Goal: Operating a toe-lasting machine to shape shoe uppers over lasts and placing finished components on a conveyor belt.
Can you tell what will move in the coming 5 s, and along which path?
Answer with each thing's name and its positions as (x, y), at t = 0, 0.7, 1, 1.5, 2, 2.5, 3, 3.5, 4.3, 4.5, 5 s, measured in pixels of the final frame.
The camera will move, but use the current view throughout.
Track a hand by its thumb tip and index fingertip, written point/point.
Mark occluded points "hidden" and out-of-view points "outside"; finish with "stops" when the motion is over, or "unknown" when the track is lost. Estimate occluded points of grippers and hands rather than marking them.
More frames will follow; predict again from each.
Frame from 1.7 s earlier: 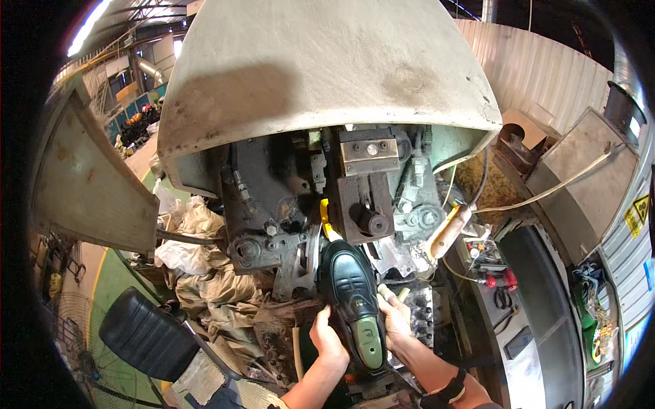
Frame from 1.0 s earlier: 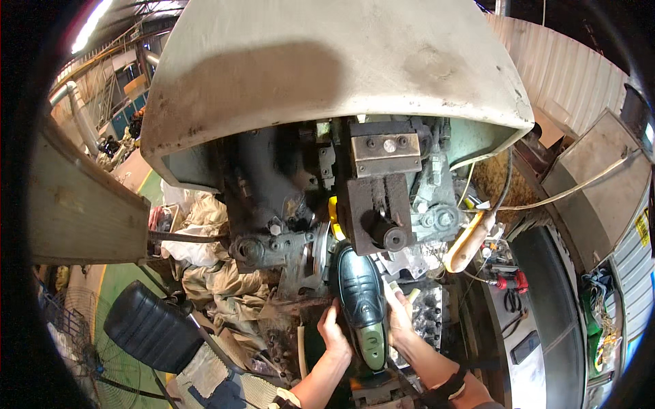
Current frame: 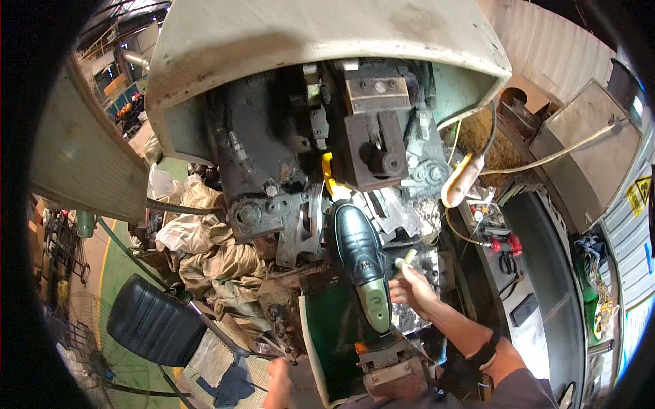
black leather loafer on green last: (362, 264) (362, 264) (364, 262) (365, 264) (363, 265) (362, 266) (363, 263) (372, 269) (381, 271) (377, 273) (375, 321)
left hand: (284, 356)/(285, 357) (288, 332)/(282, 324) (380, 301)/(335, 264) (387, 293)/(340, 263) (388, 294)/(339, 265) (386, 295)/(341, 267) (387, 294)/(341, 266) (392, 293)/(345, 267) (383, 307)/(353, 277) (356, 304)/(355, 295) (341, 305)/(335, 290)
right hand: (404, 264)/(395, 267) (396, 272)/(394, 264) (405, 305)/(403, 279) (409, 299)/(415, 294) (409, 298)/(413, 294) (409, 297)/(416, 292) (411, 294)/(421, 292) (422, 289)/(429, 292) (409, 288)/(414, 268) (367, 306)/(393, 252) (397, 372)/(411, 308)

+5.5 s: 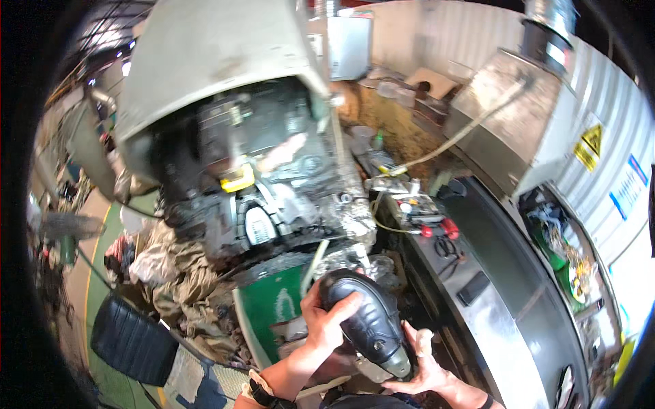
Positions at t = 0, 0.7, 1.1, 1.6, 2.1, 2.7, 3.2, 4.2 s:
black leather loafer on green last: (365, 321) (542, 338) (558, 361) stops
black leather shoe upper: hidden hidden hidden hidden (495, 278) (507, 292) (518, 326) (498, 333)
green shoe last: hidden hidden hidden hidden hidden hidden (492, 235) (490, 353)
left hand: (356, 297)/(351, 277) (408, 334)/(400, 327) (460, 279)/(456, 271) (456, 219)/(458, 213) (460, 211)/(456, 210) (454, 209)/(452, 202) (479, 244)/(491, 240) (503, 305)/(499, 311)
right hand: (385, 387)/(409, 330) (556, 345)/(552, 344) (514, 364)/(534, 355) (507, 320)/(518, 315) (507, 293)/(506, 308) (518, 310)/(516, 314) (524, 350)/(516, 345) (482, 368)/(489, 357)

